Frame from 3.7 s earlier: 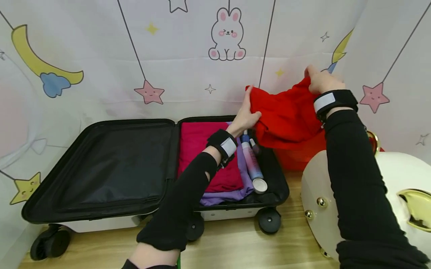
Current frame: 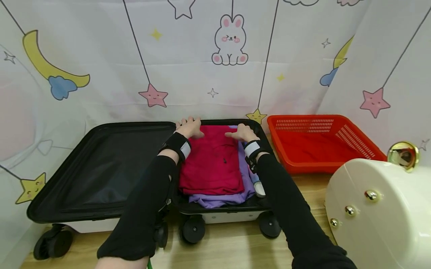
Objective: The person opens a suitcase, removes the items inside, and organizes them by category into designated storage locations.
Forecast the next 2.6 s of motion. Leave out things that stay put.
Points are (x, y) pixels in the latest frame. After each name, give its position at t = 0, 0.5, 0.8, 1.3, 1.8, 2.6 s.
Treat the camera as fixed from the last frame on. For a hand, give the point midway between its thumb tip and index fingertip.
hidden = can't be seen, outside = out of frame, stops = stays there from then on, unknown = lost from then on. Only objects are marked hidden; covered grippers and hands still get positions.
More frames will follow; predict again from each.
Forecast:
magenta shirt: (212, 160) (211, 160) (211, 158) (211, 155) (209, 134) (210, 98)
left hand: (199, 127) (199, 128) (203, 124) (204, 132) (201, 106) (185, 70)
right hand: (228, 134) (221, 134) (214, 131) (214, 123) (228, 121) (235, 107)

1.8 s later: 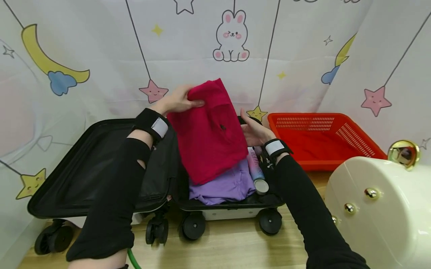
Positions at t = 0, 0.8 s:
magenta shirt: (210, 131) (212, 94)
left hand: (202, 103) (186, 67)
right hand: (229, 119) (236, 104)

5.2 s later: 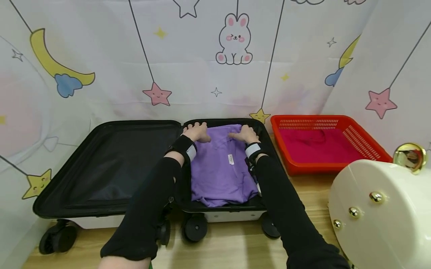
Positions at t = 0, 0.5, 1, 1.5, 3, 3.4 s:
purple shirt: (220, 166) (218, 164) (218, 162) (219, 157) (221, 91) (244, 107)
left hand: (205, 132) (203, 131) (204, 125) (210, 131) (204, 66) (207, 79)
right hand: (232, 132) (223, 133) (223, 128) (215, 122) (240, 113) (267, 95)

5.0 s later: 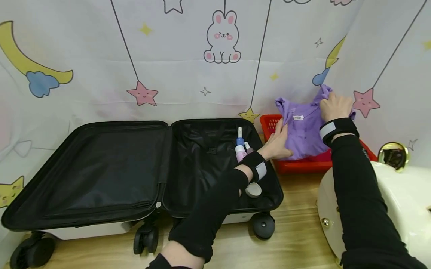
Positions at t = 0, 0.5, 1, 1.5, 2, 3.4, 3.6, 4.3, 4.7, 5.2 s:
purple shirt: (304, 129) (310, 130) (309, 145) stops
cream cosmetics organizer with gold handle: (380, 215) (380, 215) (380, 215) (380, 215) (380, 215) (385, 215) (375, 211) (357, 203) stops
arched cream drawer with gold knob: hidden hidden hidden hidden hidden (354, 196) (354, 196) (354, 196) (354, 196) (319, 187)
left hand: (284, 136) (290, 145) (282, 139) (257, 123) (243, 124) unknown
right hand: (319, 108) (321, 116) (327, 118) (306, 102) (293, 92) (367, 152) (345, 148) (318, 140) stops

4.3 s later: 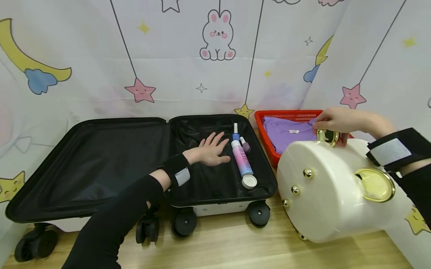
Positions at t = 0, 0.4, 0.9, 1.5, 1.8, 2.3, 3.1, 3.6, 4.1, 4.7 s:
arched cream drawer with gold knob: (308, 173) (308, 173) (308, 175) (292, 178) stops
small round white jar: (249, 182) (249, 182) (249, 182) (249, 182) (249, 182) (252, 183) (262, 139) (296, 138) (294, 157) (295, 159)
left hand: (226, 148) (281, 167) (299, 175) (277, 179) (252, 172) (249, 185) (262, 138) (287, 137) (284, 152) (285, 146)

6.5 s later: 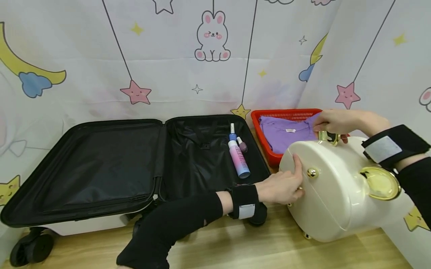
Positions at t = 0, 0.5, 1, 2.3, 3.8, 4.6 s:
rectangular cream drawer with gold knob: (300, 191) (295, 198) stops
pink and blue spray can: (238, 159) (238, 159) (238, 159) (239, 161) (307, 179) (304, 181)
left hand: (295, 171) (291, 177) (269, 159) (240, 165) (297, 181) (298, 188)

